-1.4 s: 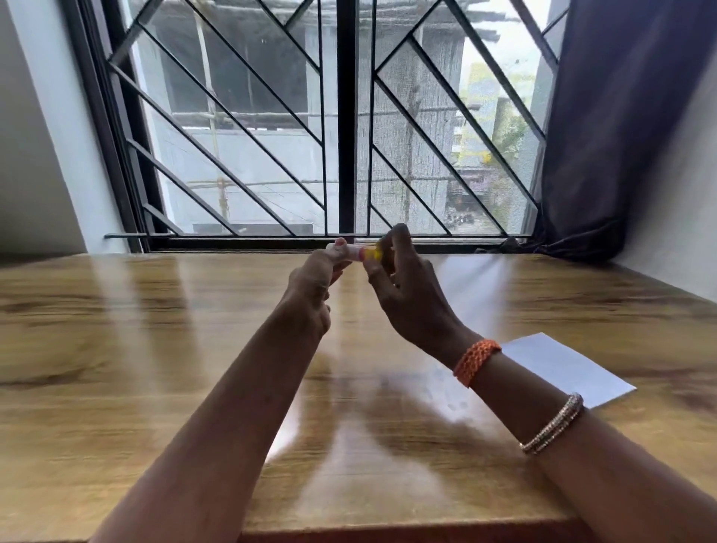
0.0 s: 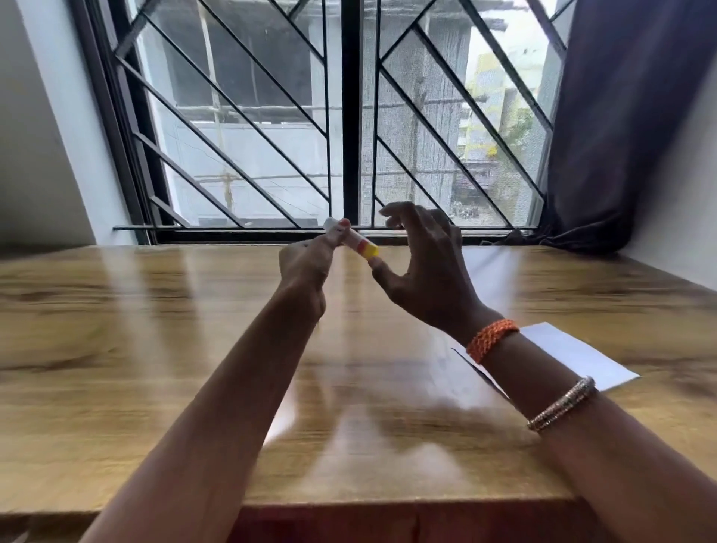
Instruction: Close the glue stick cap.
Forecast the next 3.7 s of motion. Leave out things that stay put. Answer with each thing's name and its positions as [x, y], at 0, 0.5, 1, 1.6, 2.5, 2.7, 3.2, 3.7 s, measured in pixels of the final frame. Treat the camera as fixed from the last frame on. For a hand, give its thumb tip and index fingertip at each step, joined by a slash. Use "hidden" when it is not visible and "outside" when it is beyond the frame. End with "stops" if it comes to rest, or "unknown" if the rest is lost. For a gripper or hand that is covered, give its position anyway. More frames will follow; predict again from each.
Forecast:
glue stick tube with yellow base: [353, 240] [260, 263] [296, 282] [312, 282] [395, 319] [406, 327] [389, 328] [386, 329]
yellow glue stick cap: hidden [311, 307] [320, 276] [329, 276] [402, 280] [412, 287] [393, 287] [389, 286]
folded white paper: [551, 363] [551, 363] [551, 363] [551, 363] [535, 361] [541, 365] [528, 372] [523, 366]
left hand: [344, 219]/[341, 237] [273, 261]/[262, 264] [304, 284]/[304, 269] [317, 285]/[307, 286] [411, 292]/[404, 293] [423, 300]/[415, 301] [405, 298]/[395, 300] [398, 298]/[387, 298]
right hand: [374, 257]/[382, 219] [300, 317]/[312, 302] [311, 286]/[315, 271] [332, 282]/[329, 286] [510, 334]/[532, 318] [531, 338]/[558, 320] [505, 357]/[522, 332] [521, 343]/[543, 324]

